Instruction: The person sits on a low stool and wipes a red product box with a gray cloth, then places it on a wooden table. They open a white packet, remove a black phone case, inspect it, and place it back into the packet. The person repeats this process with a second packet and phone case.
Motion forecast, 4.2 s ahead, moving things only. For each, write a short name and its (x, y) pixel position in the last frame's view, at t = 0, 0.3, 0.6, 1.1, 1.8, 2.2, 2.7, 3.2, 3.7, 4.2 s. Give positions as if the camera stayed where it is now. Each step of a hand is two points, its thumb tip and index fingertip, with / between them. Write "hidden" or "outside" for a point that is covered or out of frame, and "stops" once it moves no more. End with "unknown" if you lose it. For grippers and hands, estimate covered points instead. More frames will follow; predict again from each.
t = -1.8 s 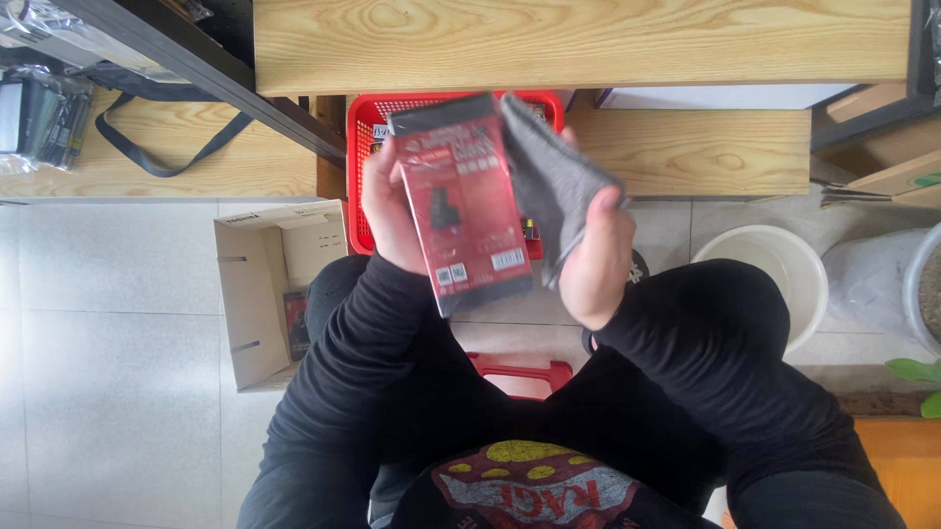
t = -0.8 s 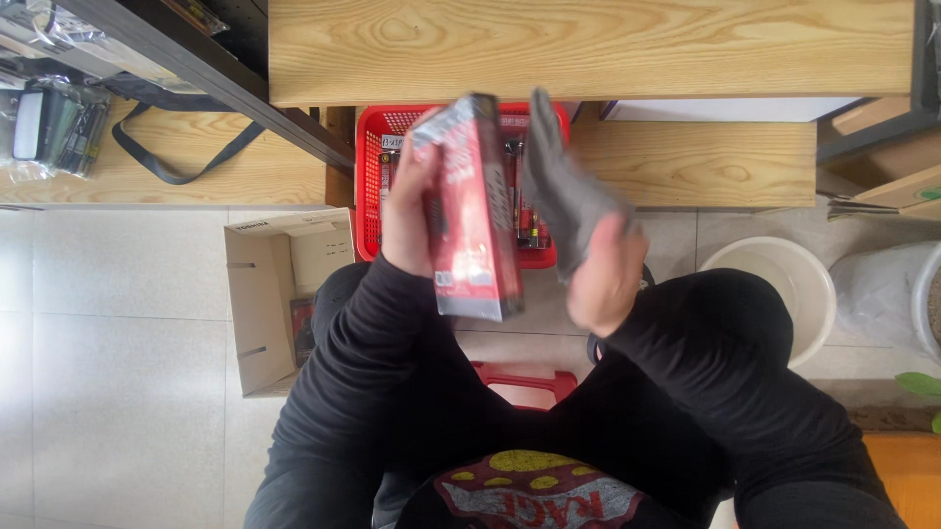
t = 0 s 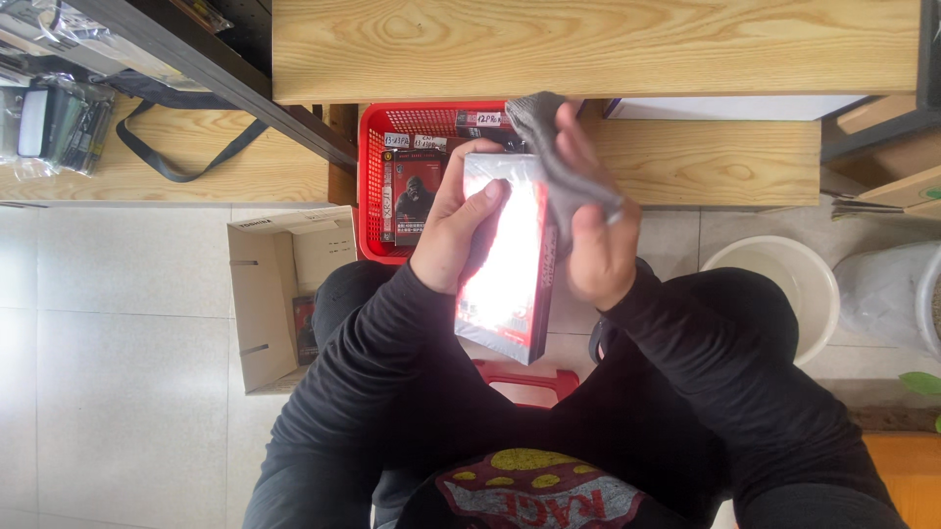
red and black gorilla product box: (504, 257) (477, 215) (411, 173) (494, 227) (537, 244) (519, 235) (468, 178) (518, 263) (431, 182) (486, 309)
gray cloth: (559, 162) (565, 182) (487, 253) (535, 182) (589, 152) (575, 150) (475, 245) (518, 157) (496, 209) (505, 209)
left hand: (498, 183)/(499, 151) (452, 153)/(444, 130) (362, 123)/(357, 104) (459, 171)/(437, 140) (510, 181)/(484, 165) (512, 180)/(529, 167) (388, 145)/(454, 97) (490, 183)/(554, 180) (361, 121)/(412, 84) (455, 167)/(505, 136)
right hand: (590, 212)/(558, 132) (612, 195)/(542, 136) (514, 319)/(478, 252) (555, 235)/(530, 158) (644, 165)/(601, 121) (622, 161)/(577, 108) (442, 335)/(431, 265) (536, 202)/(520, 130) (504, 322)/(461, 255) (477, 289)/(456, 215)

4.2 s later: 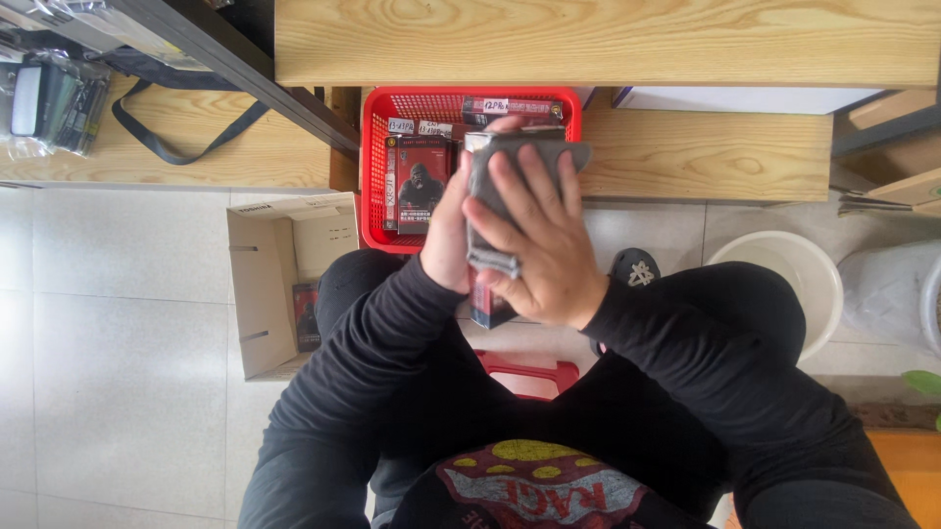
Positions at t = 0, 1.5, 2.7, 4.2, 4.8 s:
red and black gorilla product box: (496, 301) (527, 238) (548, 230) (520, 205) (444, 128)
gray cloth: (518, 198) (588, 164) (592, 180) (603, 167) (573, 201)
left hand: (467, 153)/(519, 122) (512, 201)/(555, 151) (540, 273)/(557, 163) (493, 212)/(526, 133) (434, 137)/(430, 103)
right hand: (486, 280)/(466, 204) (630, 188)/(592, 109) (631, 261)/(561, 184) (648, 153)/(567, 111) (639, 147)/(538, 105)

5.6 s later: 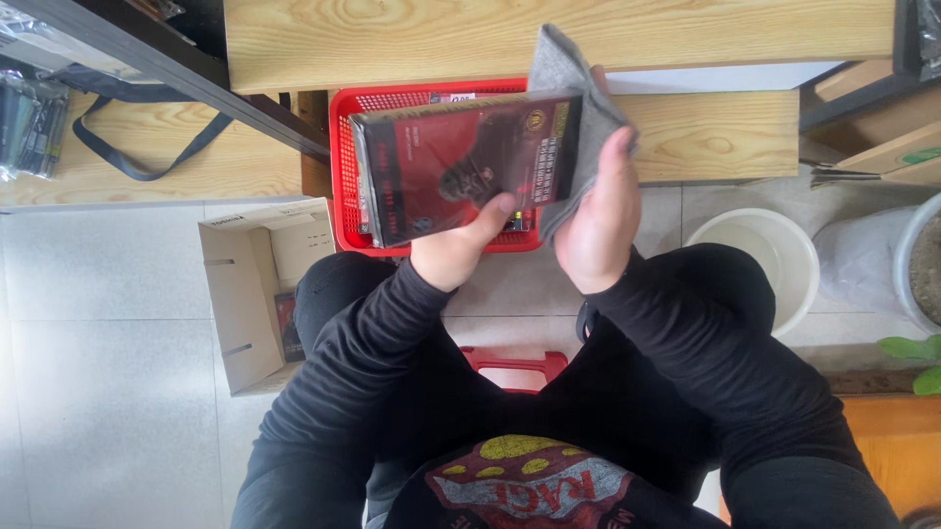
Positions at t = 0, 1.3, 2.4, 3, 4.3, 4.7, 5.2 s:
red and black gorilla product box: (470, 168) (422, 144) (410, 123) (462, 136) (502, 110) (507, 123) (505, 122)
gray cloth: (585, 125) (521, 192) (664, 23) (668, 18) (657, 12) stops
left hand: (507, 198)/(469, 140) (472, 164)/(447, 129) (454, 156)/(415, 115) (480, 184)/(473, 153) (522, 146)/(501, 48) (498, 167)/(513, 53) (528, 173)/(508, 60)
right hand: (631, 130)/(597, 75) (558, 132)/(505, 142) outside/(721, 28) (599, 73)/(619, 36) (538, 112)/(533, 84) (538, 120)/(541, 104) (549, 103)/(571, 39)

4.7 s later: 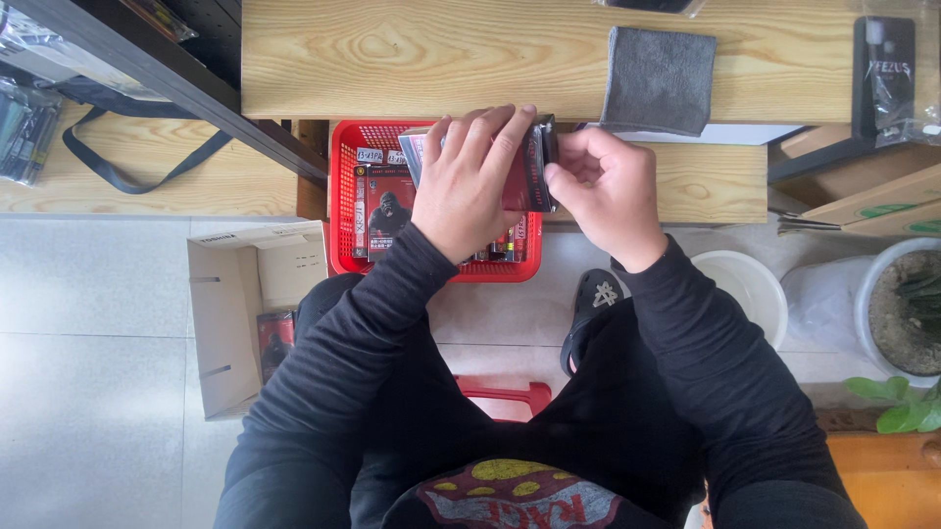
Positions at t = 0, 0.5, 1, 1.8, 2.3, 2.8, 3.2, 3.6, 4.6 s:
red and black gorilla product box: (518, 165) (517, 164) (507, 147) (509, 140) (565, 90) (521, 127) (446, 101) (359, 63) (412, 58)
stack of white packets: hidden hidden hidden hidden hidden hidden (569, 126) (656, 66) (596, 98)
left hand: (504, 203)/(528, 103) (535, 211)/(525, 110) (522, 202)/(491, 83) (542, 176)/(464, 90) (515, 151)/(499, 116) (515, 155)/(472, 104) (383, 81)/(366, 63) (305, 101)/(313, 102) (419, 110)/(381, 118)
right hand: (547, 164)/(549, 149) (561, 151)/(582, 95) (567, 147)/(546, 126) (520, 175)/(561, 162) (651, 89)/(678, 83) (622, 96)/(567, 73) (561, 115)/(555, 102) (710, 61)/(701, 60) (636, 81)/(635, 77)

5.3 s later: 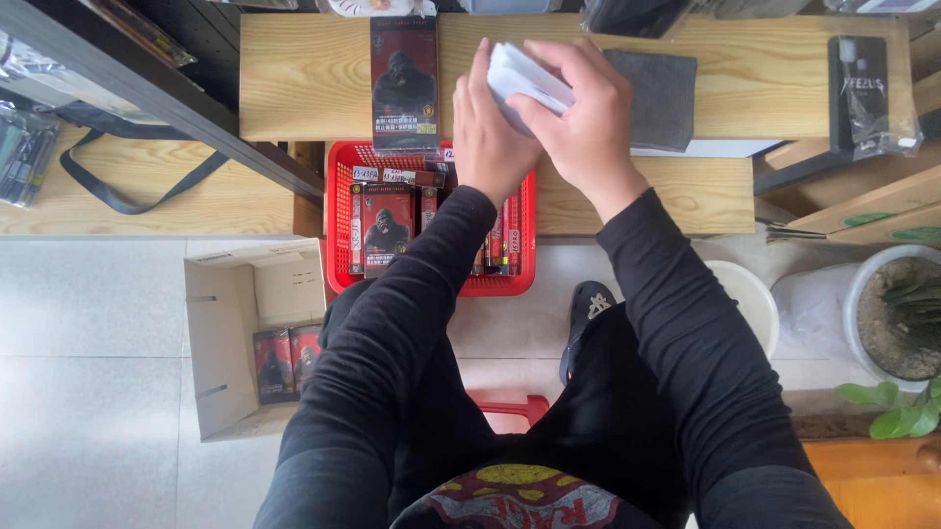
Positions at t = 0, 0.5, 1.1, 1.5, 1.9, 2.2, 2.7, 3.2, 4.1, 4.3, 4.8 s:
stack of white packets: (526, 85) (514, 62) (517, 67) (518, 68) (517, 109) (512, 90) (516, 85) (491, 79) (522, 87) stops
white packet sleeve: hidden hidden hidden hidden hidden hidden hidden (526, 86) (511, 144) (494, 184) (496, 189)
left hand: (537, 111)/(481, 47) (521, 108)/(466, 51) (505, 117)/(463, 55) (498, 119)/(467, 63) (494, 126)/(481, 102) (516, 125)/(480, 87) (524, 136)/(488, 75) (524, 158)/(489, 92) (449, 107)/(457, 78) (440, 127)/(545, 136) (462, 155)/(550, 164)
right hand: (517, 93)/(531, 49) (519, 97)/(525, 59) (527, 98)/(529, 86) (529, 101)/(530, 85) (529, 126)/(526, 125) (527, 99)/(526, 109) (530, 103)/(545, 118) (518, 120)/(550, 94) (534, 176)/(525, 180) (513, 215)/(504, 218) (492, 246)/(493, 257)

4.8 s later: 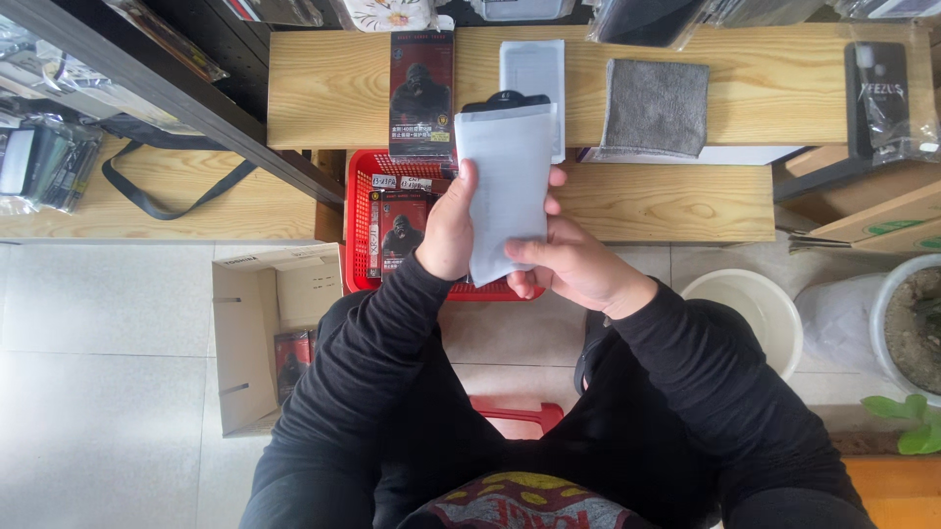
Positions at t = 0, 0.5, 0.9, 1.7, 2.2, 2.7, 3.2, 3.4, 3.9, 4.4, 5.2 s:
white packet sleeve: (506, 191) (484, 189) (555, 276) (575, 307) (550, 323) (529, 255) (479, 237) (461, 221) (407, 140) (471, 230) (403, 131)
black phone screen protector with wing emblem: (506, 101) (478, 83) (582, 181) (647, 158) (579, 214) (532, 254) (515, 238) (502, 228) (457, 198) (507, 234) (454, 199)
left hand: (472, 158)/(558, 167) (436, 143)/(542, 155) (534, 224)/(617, 255) (561, 272)/(631, 289) (527, 223)/(613, 245) (484, 196)/(570, 217) (469, 187)/(552, 192) (453, 176)/(507, 157) (399, 156)/(487, 154) (469, 185)/(525, 177) (397, 153)/(482, 151)
right hand: (502, 247)/(504, 258) (532, 230)/(525, 225) (647, 206)/(553, 137) (753, 88)/(676, 74) (660, 121)/(594, 124) (600, 153)/(536, 134) (559, 223)/(528, 151) (533, 253)/(500, 183) (483, 350)/(435, 290) (542, 231)/(528, 145) (477, 362)/(429, 301)

